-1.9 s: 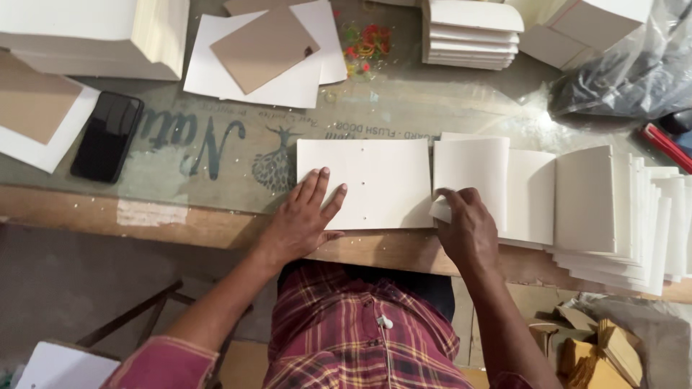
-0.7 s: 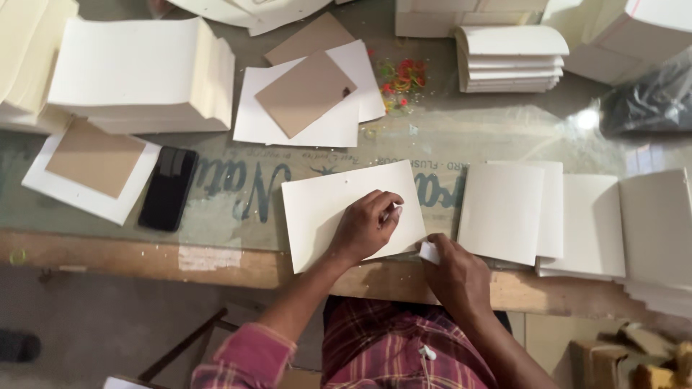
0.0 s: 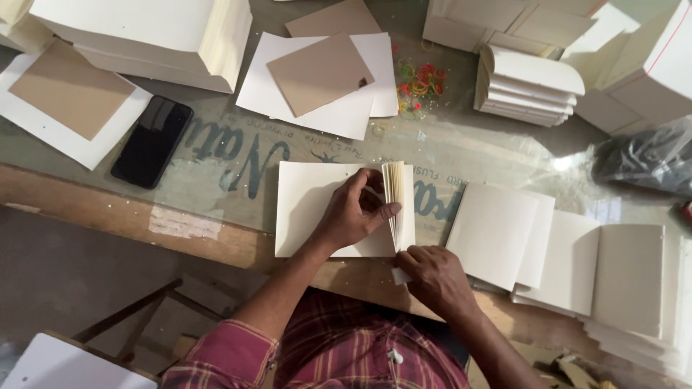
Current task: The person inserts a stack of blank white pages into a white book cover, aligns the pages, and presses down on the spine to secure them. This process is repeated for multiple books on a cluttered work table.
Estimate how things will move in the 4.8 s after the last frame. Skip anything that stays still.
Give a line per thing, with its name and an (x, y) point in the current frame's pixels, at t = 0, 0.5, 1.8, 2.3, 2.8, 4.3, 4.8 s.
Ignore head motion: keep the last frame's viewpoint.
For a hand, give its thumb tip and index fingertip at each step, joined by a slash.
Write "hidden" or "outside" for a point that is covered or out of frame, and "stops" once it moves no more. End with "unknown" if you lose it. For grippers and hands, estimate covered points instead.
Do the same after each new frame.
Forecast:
small white folding tool: (401, 276) (403, 276) (455, 182) hidden hidden hidden hidden
folded white page section: (394, 205) (381, 206) (370, 198) (354, 202) (345, 209) (342, 213) (340, 215)
left hand: (400, 206)/(386, 179) (391, 203)/(385, 190) (319, 233)/(322, 206) (327, 231)/(329, 198) (333, 258)/(322, 223) (337, 239)/(341, 192) (325, 238)/(346, 193)
right hand: (406, 272)/(403, 263) (409, 273)/(402, 262) (427, 195)/(432, 193) (343, 212)/(356, 200) (361, 206)/(371, 167) (372, 223)/(363, 196) (375, 271)/(364, 245)

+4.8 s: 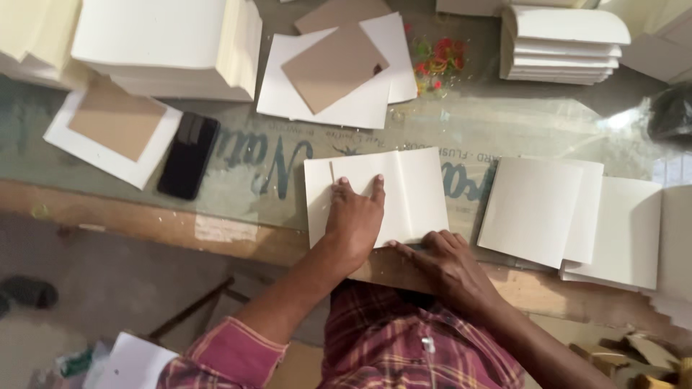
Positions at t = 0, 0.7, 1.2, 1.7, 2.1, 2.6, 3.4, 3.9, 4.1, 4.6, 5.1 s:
small white folding tool: hidden hidden (482, 233) (466, 238) (437, 261) (443, 260) (462, 203) (435, 188) (351, 210) hidden hidden
folded white page section: (370, 200) (474, 199) (557, 199) (517, 188) stops
folded white page section: hidden hidden hidden hidden (425, 191) (411, 191) (425, 184) (384, 196) (379, 200) (374, 191) (373, 192)
left hand: (360, 225)/(376, 180) (375, 225)/(365, 189) (381, 214)/(365, 192) (423, 192)/(421, 179) (427, 192)/(409, 160) (416, 184)/(410, 169) (423, 187)/(425, 162) (350, 225)/(348, 200) (347, 226)/(345, 191) (360, 242)/(347, 208) (360, 243)/(346, 212)
right hand: (410, 253)/(398, 228) (474, 225)/(497, 195) (499, 237)/(493, 213) (446, 235)/(453, 252) (440, 258)/(433, 246) (449, 261)/(435, 244) (447, 204)/(448, 195) (417, 196)/(424, 194) (356, 213)/(362, 205) (381, 198)/(384, 159) (378, 196)/(381, 161)

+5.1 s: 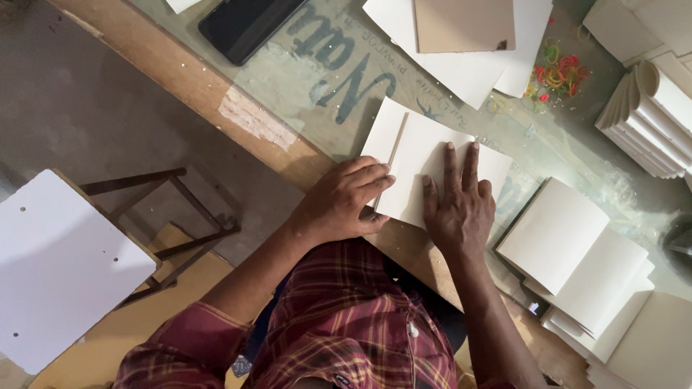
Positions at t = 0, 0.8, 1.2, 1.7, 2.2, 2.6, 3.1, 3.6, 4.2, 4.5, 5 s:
small white folding tool: hidden hidden hidden hidden (442, 188) (469, 204) (504, 224) (540, 246) (514, 248) (494, 243) (443, 251)
folded white page section: (427, 173) (432, 173) (421, 175) (420, 164) (424, 179) (413, 176) (420, 178) (534, 236) (600, 275) (558, 248) (558, 248)
left hand: (386, 216)/(389, 179) (391, 224)/(389, 179) (398, 184)/(427, 154) (389, 177)/(423, 149) (395, 204)/(409, 154) (393, 177)/(425, 152) (389, 199)/(420, 153) (400, 199)/(406, 147) (405, 196)/(398, 169) (468, 212)/(470, 197) (487, 194)/(486, 175)
right hand: (428, 179)/(451, 146) (424, 180)/(449, 144) (437, 201)/(446, 168) (430, 241)/(425, 213) (427, 188)/(442, 194) (432, 216)/(435, 192) (421, 243)/(421, 219) (528, 238)/(561, 222) (523, 254)/(531, 239) (491, 249)/(499, 235) (446, 251)/(448, 244)

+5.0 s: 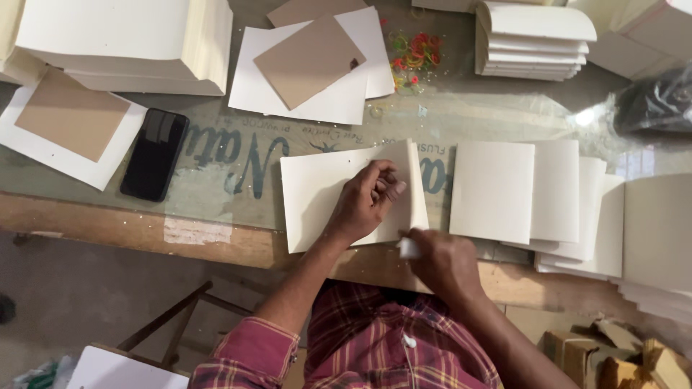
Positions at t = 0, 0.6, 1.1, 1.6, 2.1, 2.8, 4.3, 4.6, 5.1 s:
small white folding tool: (409, 249) (417, 256) (415, 258) (418, 258) (434, 185) (330, 211) hidden hidden hidden
folded white page section: (414, 189) (401, 187) (391, 189) (389, 191) (392, 188) (360, 197) (352, 192) (336, 208) (333, 206)
left hand: (402, 187)/(395, 170) (405, 191)/(379, 152) (404, 191)/(385, 179) (401, 191)/(384, 179) (398, 195)/(404, 162) (325, 226)/(327, 196) (341, 245)/(319, 216) (331, 222)/(341, 181) (324, 220)/(340, 179)
right hand: (411, 246)/(410, 239) (423, 253)/(411, 244) (423, 258)/(411, 245) (425, 256)/(411, 245) (416, 189)/(417, 192) (340, 211)/(341, 204) (357, 196)/(360, 157) (376, 224)/(359, 203) (371, 268)/(364, 232)

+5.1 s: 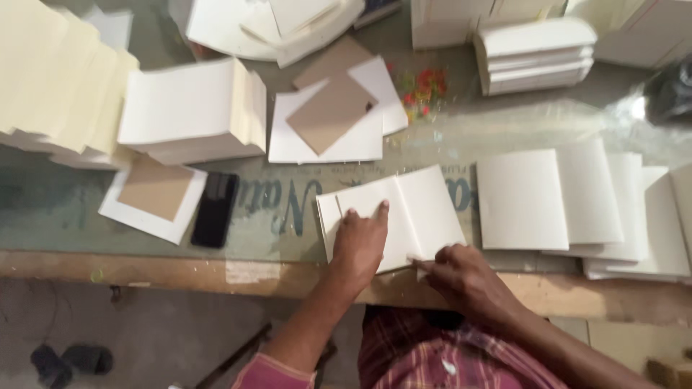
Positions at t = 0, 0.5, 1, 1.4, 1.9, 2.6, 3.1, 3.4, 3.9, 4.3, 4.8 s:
small white folding tool: hidden (545, 193) (513, 201) (491, 209) (456, 223) (435, 264) (437, 260) (439, 259) (435, 262) (445, 253) (459, 190)
stack of punched white sheets: (389, 221) (389, 221) (389, 221) (404, 227) (381, 232) (365, 229) (361, 224) (363, 223) (365, 225) (366, 224) (379, 223)
folded white page section: (377, 225) (535, 208) (584, 199) (540, 192) stops
folded white page section: hidden hidden hidden hidden hidden (418, 208) (404, 204) (402, 204) (398, 209) (405, 207) (413, 211)
left hand: (371, 240)/(382, 200) (395, 251)/(379, 220) (410, 279)/(381, 230) (406, 274)/(382, 228) (414, 270)/(390, 226) (414, 208)/(402, 199) (409, 203)/(393, 185) (402, 202)/(383, 176) (412, 203)/(397, 202) (407, 202)/(391, 191) (422, 214)/(420, 187)
right hand: (421, 282)/(410, 247) (521, 203)/(537, 176) (509, 222)/(517, 191) (478, 206)/(482, 217) (442, 229)/(442, 231) (437, 264)/(430, 257) (438, 259)/(425, 251) (438, 257)/(434, 250) (441, 261)/(428, 252) (436, 249)/(447, 243) (441, 200)/(445, 206)

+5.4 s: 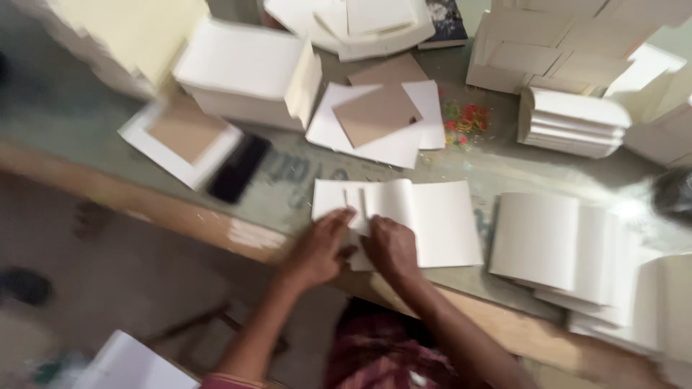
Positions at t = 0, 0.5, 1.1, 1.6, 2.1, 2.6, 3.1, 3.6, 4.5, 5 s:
small white folding tool: (362, 227) hidden hidden hidden hidden hidden hidden (403, 222) stops
folded white page section: (387, 223) (379, 225) (379, 222) (379, 222) (377, 222) (370, 227) (360, 231) (368, 225) (363, 224) (376, 222)
left hand: (355, 248)/(354, 215) (355, 247)/(356, 219) (363, 268)/(354, 235) (362, 268)/(352, 233) (362, 268)/(351, 233) (365, 251)/(367, 209) (356, 238)/(371, 209) (363, 250)/(369, 209) (362, 256)/(367, 210) (374, 255)/(362, 210)
right hand: (369, 237)/(378, 235) (372, 233)/(379, 222) (381, 223)/(390, 189) (379, 221)/(388, 190) (378, 221)/(387, 190) (385, 231)/(384, 202) (400, 252)/(382, 234) (387, 228)/(403, 228) (398, 233)/(383, 216) (414, 230)/(424, 202)

